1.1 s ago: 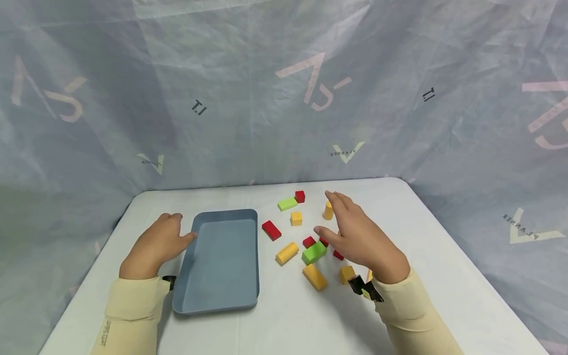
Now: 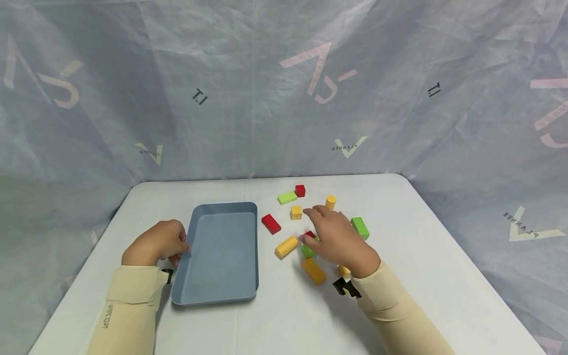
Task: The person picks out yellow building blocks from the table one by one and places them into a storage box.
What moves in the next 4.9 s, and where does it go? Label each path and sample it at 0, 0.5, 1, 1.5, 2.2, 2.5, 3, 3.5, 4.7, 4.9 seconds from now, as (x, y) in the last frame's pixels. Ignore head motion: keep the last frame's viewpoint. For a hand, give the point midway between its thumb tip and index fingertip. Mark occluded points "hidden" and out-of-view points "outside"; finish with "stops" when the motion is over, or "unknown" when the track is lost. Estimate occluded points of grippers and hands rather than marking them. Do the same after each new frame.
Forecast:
yellow cylinder block: (287, 247) (287, 247) (287, 247) (285, 247) (284, 248) (285, 249) (285, 245) (281, 232) (242, 231) (231, 235)
right hand: (303, 226) (293, 235) (290, 241) (288, 246) (289, 249) (291, 248) (292, 246) (289, 237) (258, 234) (251, 237)

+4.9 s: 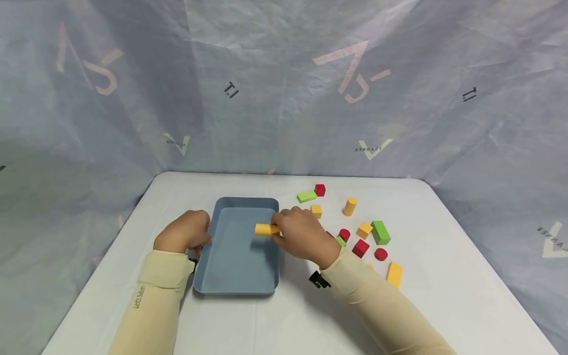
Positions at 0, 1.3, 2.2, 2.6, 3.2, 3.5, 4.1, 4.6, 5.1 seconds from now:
yellow cylinder block: (267, 230) (245, 243) (247, 249) (239, 286) stops
left hand: (207, 241) (203, 241) (205, 242) (206, 241) (203, 241) (203, 240) (206, 239) (213, 227) (213, 227)
right hand: (274, 233) (257, 241) (261, 247) (266, 237) (289, 218) (299, 211) (312, 208) (318, 212) (317, 213)

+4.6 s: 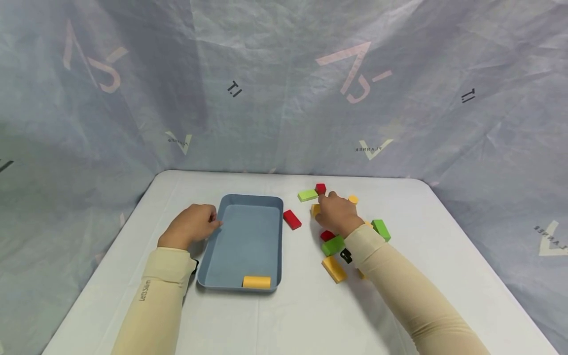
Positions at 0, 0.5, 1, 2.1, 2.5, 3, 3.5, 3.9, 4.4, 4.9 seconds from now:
yellow cube block: (316, 210) (315, 210) (315, 210) (306, 206) (295, 206) (283, 206) (270, 210) (264, 216) (258, 227) (254, 233)
right hand: (320, 211) (318, 212) (315, 212) (308, 210) (297, 209) (285, 208) (272, 210) (265, 218) (260, 227) (258, 232)

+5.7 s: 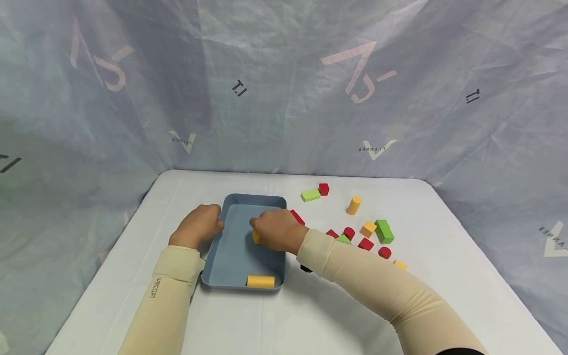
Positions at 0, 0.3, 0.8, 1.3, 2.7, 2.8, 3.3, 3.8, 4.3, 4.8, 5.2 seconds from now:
right hand: (260, 235) (261, 234) (267, 230) (274, 223) (301, 214) (303, 214) (310, 212) (318, 208) (328, 204) (335, 199) (341, 196)

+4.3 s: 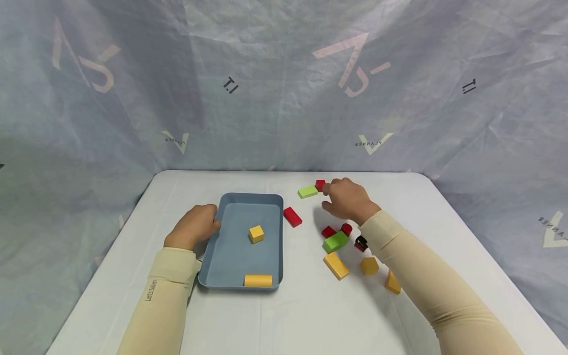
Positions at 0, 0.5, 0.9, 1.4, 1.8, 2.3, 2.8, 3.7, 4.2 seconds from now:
right hand: (325, 201) (331, 196) (338, 192) (343, 194) (344, 197) (344, 200) (343, 202) stops

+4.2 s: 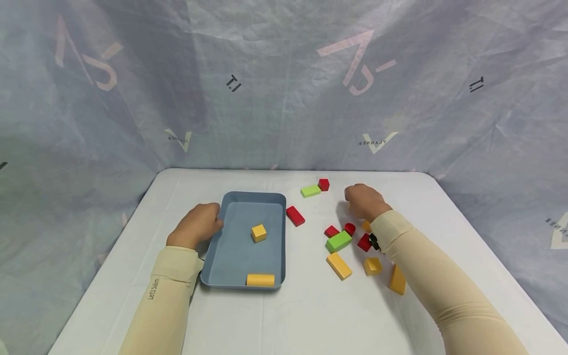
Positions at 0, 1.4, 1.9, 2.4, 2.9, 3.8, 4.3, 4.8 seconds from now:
yellow cylinder block: hidden (338, 203) (332, 203) (327, 203) (323, 203) (317, 206) (313, 206) (305, 207)
right hand: (350, 205) (339, 202) (332, 202) (326, 207) (323, 212) (315, 214) (310, 212) (305, 211)

